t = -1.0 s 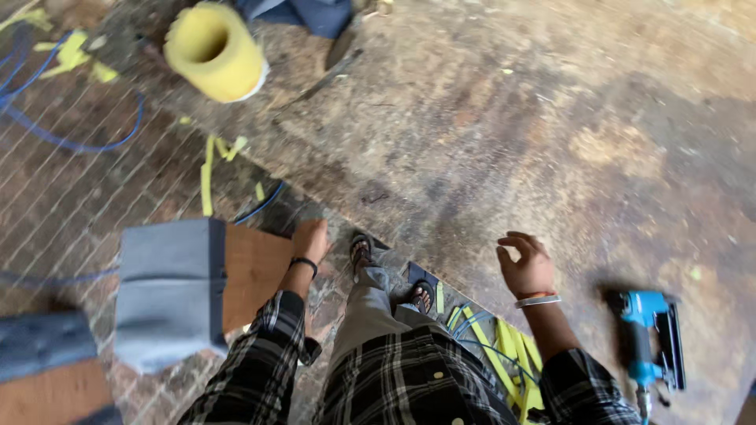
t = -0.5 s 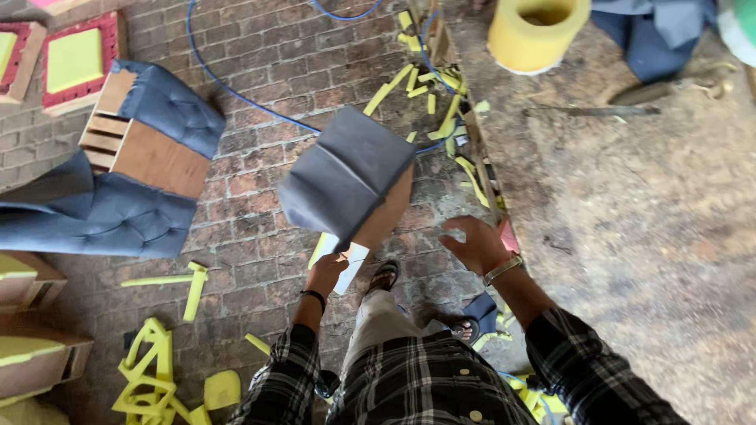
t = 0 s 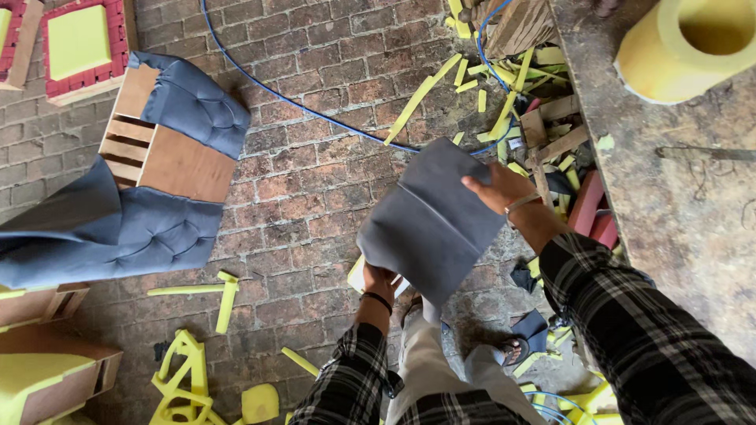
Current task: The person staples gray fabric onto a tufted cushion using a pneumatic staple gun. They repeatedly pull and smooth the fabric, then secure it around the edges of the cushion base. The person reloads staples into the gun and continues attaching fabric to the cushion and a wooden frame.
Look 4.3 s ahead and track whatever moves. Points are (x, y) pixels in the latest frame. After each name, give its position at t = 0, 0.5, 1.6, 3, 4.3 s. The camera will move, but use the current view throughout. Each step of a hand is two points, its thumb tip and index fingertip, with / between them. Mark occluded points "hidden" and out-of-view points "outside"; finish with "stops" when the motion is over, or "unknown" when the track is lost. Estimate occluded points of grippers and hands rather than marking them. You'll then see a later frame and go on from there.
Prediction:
wooden slatted frame with gray fabric and foam: (425, 224) (430, 242) outside outside outside
left hand: (367, 247)/(388, 246) (383, 243)/(405, 243) outside outside outside
right hand: (462, 181)/(489, 167) (474, 184)/(490, 205) outside outside outside

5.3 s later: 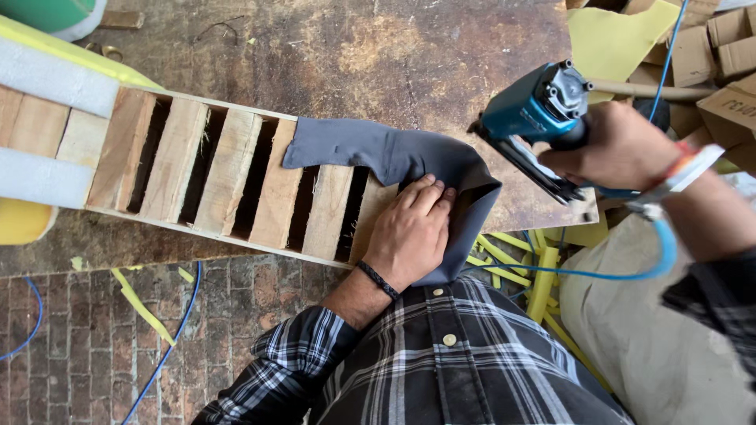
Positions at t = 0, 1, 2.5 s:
blue pneumatic staple gun: (543, 128) (513, 179) (483, 164)
left hand: (446, 216)/(448, 193) (422, 199)/(433, 180) (428, 214)/(429, 194)
right hand: (543, 164)/(560, 159) (517, 213)/(542, 198) (500, 193)/(520, 180)

